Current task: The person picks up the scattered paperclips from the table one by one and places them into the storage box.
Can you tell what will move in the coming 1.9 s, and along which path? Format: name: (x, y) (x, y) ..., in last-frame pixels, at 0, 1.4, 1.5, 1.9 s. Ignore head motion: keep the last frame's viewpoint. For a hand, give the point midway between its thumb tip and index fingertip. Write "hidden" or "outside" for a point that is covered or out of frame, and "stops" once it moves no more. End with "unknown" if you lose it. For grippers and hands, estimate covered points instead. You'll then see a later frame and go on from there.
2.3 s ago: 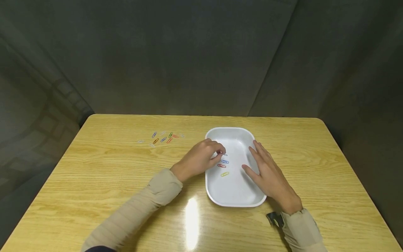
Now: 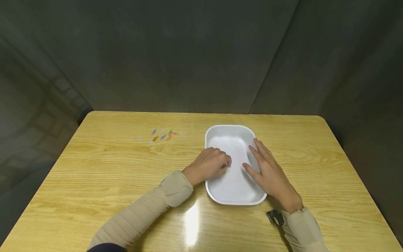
left hand: (229, 168) (210, 139) (209, 138) (201, 136)

